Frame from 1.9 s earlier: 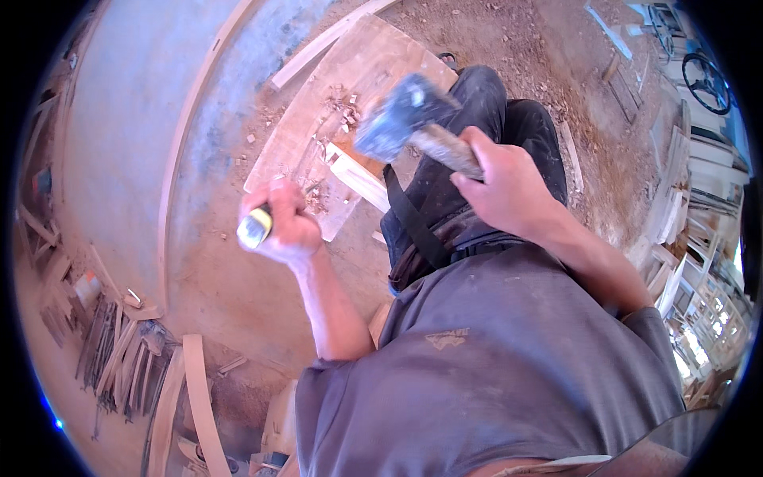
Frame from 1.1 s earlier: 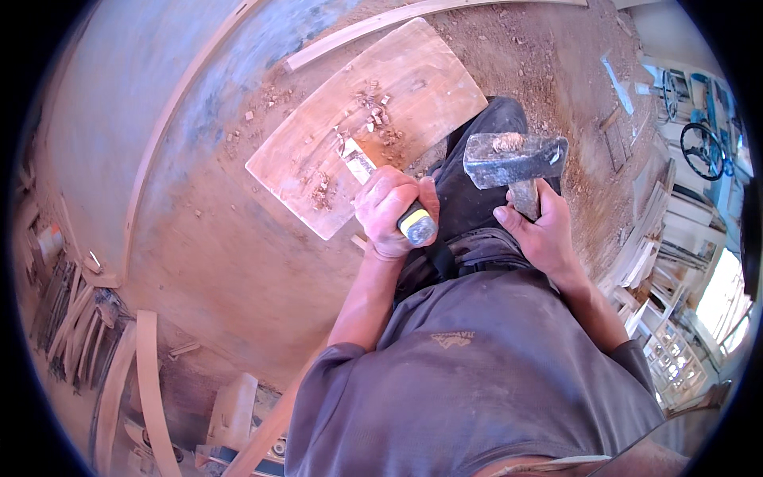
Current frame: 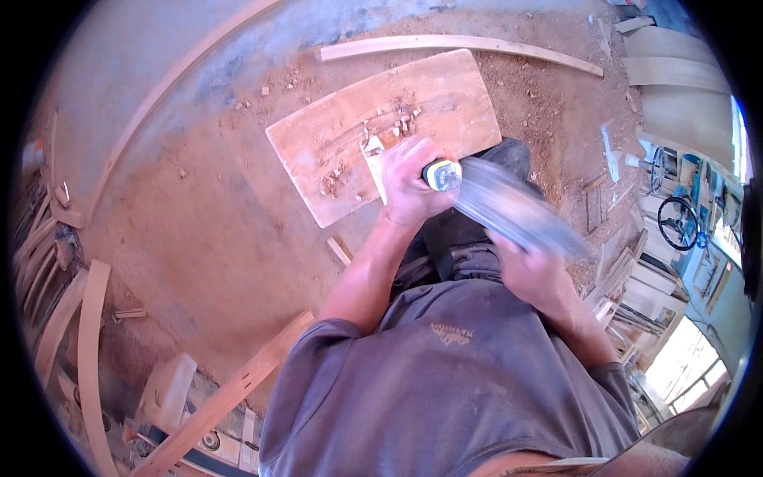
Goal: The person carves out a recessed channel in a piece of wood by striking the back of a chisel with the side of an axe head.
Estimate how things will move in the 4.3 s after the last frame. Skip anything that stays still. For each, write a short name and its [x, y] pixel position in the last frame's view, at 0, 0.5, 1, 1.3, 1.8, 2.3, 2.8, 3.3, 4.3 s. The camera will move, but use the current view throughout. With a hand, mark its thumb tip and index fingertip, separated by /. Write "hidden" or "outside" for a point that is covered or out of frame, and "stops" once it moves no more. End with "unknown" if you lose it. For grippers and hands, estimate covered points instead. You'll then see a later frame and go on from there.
wooden-handled axe: [520, 221] [505, 227] [516, 226] [558, 274] [490, 216] [508, 219] [518, 231] [544, 228] [511, 218]
chisel with black and yellow handle: [426, 171] [383, 236] [412, 198] [435, 195] [433, 174] [387, 201] [424, 203] [429, 192] [318, 218]
left hand: [450, 165]/[444, 167] [407, 210]/[399, 222] [438, 179]/[432, 187] [458, 180]/[446, 189] [454, 169]/[444, 173] [418, 184]/[411, 193] [448, 187]/[438, 199] [449, 169]/[443, 179] [341, 184]/[337, 190]
right hand: [498, 236]/[506, 206] [495, 250]/[506, 230] [500, 247]/[511, 225] [502, 261]/[512, 244] [497, 246]/[503, 226] [492, 239]/[503, 219] [500, 251]/[512, 232] [512, 249]/[523, 237] [495, 241]/[506, 215]

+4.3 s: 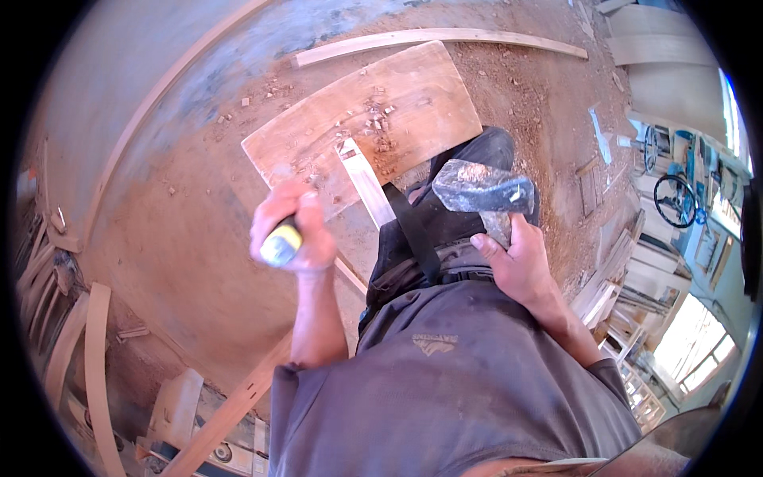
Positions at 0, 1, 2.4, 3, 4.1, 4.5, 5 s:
wooden-handled axe: [492, 212] [486, 213] [514, 157] [482, 187] [472, 177] [382, 135] [383, 136]
chisel with black and yellow handle: [287, 229] [320, 186] [363, 220] [290, 189] [308, 166] [321, 164] [336, 161]
pale wooden beam with a carved slot: [367, 185] [365, 182] [355, 194] [367, 197] stops
left hand: [309, 193]/[304, 200] [346, 181]/[332, 172] [384, 215]/[342, 221] [284, 181]/[269, 158] [312, 143]/[305, 157] [340, 135]/[327, 123] [370, 139]/[354, 131]
right hand: [476, 238]/[487, 209] [482, 242]/[491, 227] [516, 180]/[515, 176] [481, 220]/[484, 213] [474, 210]/[478, 193] [441, 157]/[434, 134] [439, 162]/[436, 134]

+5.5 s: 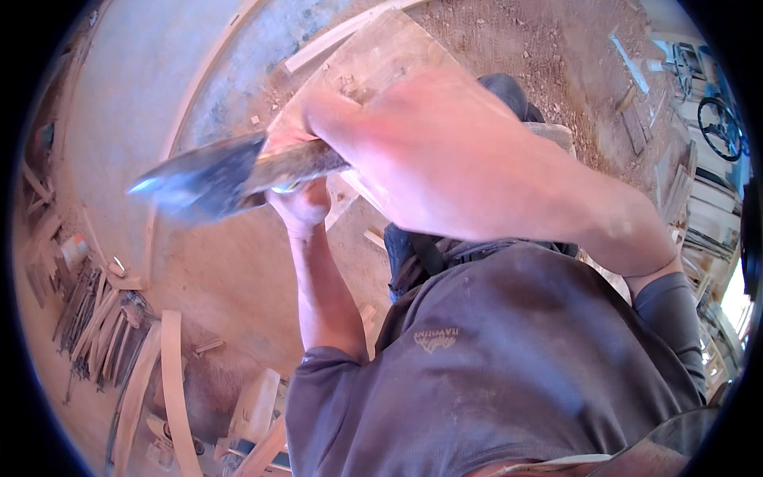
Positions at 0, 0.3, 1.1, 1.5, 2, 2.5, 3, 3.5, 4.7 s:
wooden-handled axe: [274, 169] [290, 153] [457, 142] [455, 137] [456, 133] [455, 132] [318, 160] [441, 111] [468, 127]
chisel with black and yellow handle: [288, 187] [297, 177] [309, 137] [327, 111] [268, 173] [295, 171] [303, 157] [311, 143] [300, 166]
left hand: [327, 147]/[314, 147] [328, 148]/[314, 148] [321, 105]/[318, 114] [340, 116]/[337, 117] [245, 163]/[250, 183] [304, 145]/[293, 151] [325, 142]/[308, 139] [333, 114]/[330, 129] [315, 137]/[307, 150]
right hand: [362, 169]/[340, 132] [371, 159]/[348, 123] [469, 177]/[475, 162] [467, 169]/[473, 158] [467, 168]/[475, 159] [462, 163]/[470, 149] [388, 168]/[376, 140] [452, 155]/[456, 131] [472, 159]/[475, 151]

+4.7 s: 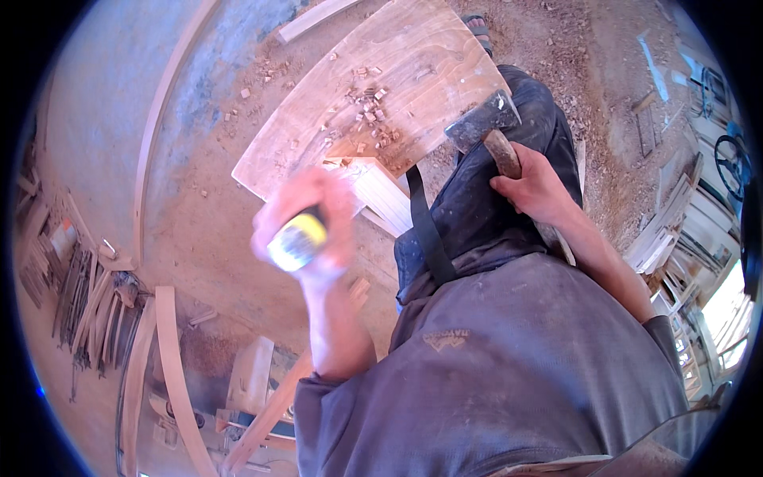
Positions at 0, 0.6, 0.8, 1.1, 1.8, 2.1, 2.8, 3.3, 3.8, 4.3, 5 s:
wooden-handled axe: [495, 142] [406, 189] hidden [436, 157] [477, 149] [472, 146] [475, 147] [477, 146] [480, 145] [481, 147] [291, 238]
chisel with black and yellow handle: [311, 221] [342, 196] [347, 187] [341, 180] [334, 372] [201, 238] [382, 281] [273, 244] [265, 239] [263, 239] [284, 218]
left hand: [327, 179]/[318, 199] [368, 167]/[361, 175] [369, 162]/[362, 178] [366, 163]/[364, 158] [340, 279]/[321, 316] [180, 257]/[139, 235] [413, 251]/[396, 256] [276, 216]/[258, 229] [258, 198]/[252, 221] [253, 199]/[250, 222] [307, 170]/[285, 164]
right hand: [495, 181]/[499, 169] [472, 204]/[466, 175] [494, 351]/[522, 349] [479, 198]/[477, 153] [485, 190]/[487, 178] [481, 189]/[480, 174] [483, 190]/[483, 177] [483, 190]/[485, 175] [485, 190]/[485, 176] [486, 190]/[485, 178] [394, 228]/[386, 197]

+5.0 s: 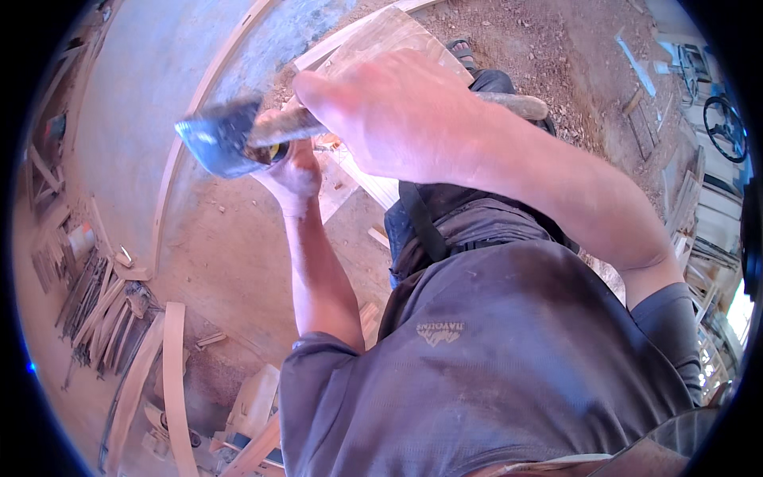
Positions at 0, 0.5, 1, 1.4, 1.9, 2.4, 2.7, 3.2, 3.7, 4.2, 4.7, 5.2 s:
wooden-handled axe: [274, 129] [285, 130] [283, 138] [415, 51] [443, 109] [417, 83] [280, 159] [286, 150] [354, 110] [453, 117] [454, 128] [474, 125]
chisel with black and yellow handle: [278, 151] [291, 152] [294, 156] [354, 189] [261, 167] [264, 170] [274, 168] [292, 166] [285, 161] [241, 178] [360, 194] [367, 195]
pale wooden beam with a carved slot: [376, 184] [376, 184] [376, 184] [376, 184] [376, 184] [376, 184] [376, 184] [376, 184] [376, 184] [376, 184] [358, 169] [386, 166]
left hand: [298, 116]/[283, 109] [327, 125]/[298, 110] [338, 132]/[320, 124] [382, 156]/[363, 173] [255, 143]/[256, 159] [264, 145]/[260, 157] [288, 142]/[287, 137] [311, 131]/[306, 133] [317, 125]/[309, 133] [255, 147]/[253, 158] [382, 181]/[348, 196] [395, 185]/[384, 193]
right hand: [350, 131]/[342, 104] [363, 140]/[355, 111] [364, 150]/[348, 119] [429, 104]/[428, 66] [452, 149]/[451, 126] [429, 126]/[425, 92] [337, 152]/[333, 121] [346, 148]/[343, 122] [409, 139]/[404, 113] [461, 153]/[460, 142] [467, 157]/[453, 142] [495, 152]/[486, 152]

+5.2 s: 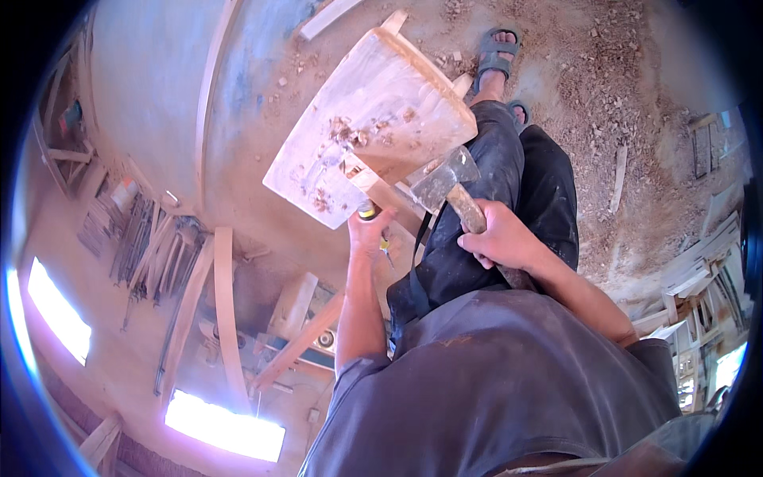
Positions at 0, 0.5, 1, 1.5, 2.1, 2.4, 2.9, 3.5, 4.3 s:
wooden-handled axe: [458, 197] [458, 166] [458, 173] [455, 206] [441, 207] [332, 258] [349, 251] [473, 224] [404, 251]
chisel with black and yellow handle: [368, 215] [369, 217] [305, 225] [260, 242] [299, 215] [297, 221] [294, 229] [292, 239] [291, 223]
left hand: [392, 208]/[385, 209] [390, 210]/[382, 209] [315, 212]/[307, 201] [247, 231]/[251, 235] [318, 205]/[316, 217] [341, 209]/[328, 196] [329, 227]/[325, 217] [300, 224]/[293, 232] [301, 211]/[299, 217]
right hand: [464, 241]/[461, 228] [454, 214]/[464, 206] [454, 213]/[464, 203] [451, 246]/[460, 224] [435, 244]/[444, 217] [363, 266]/[349, 255] [381, 268]/[377, 257] [468, 251]/[481, 231] [415, 270]/[421, 253]

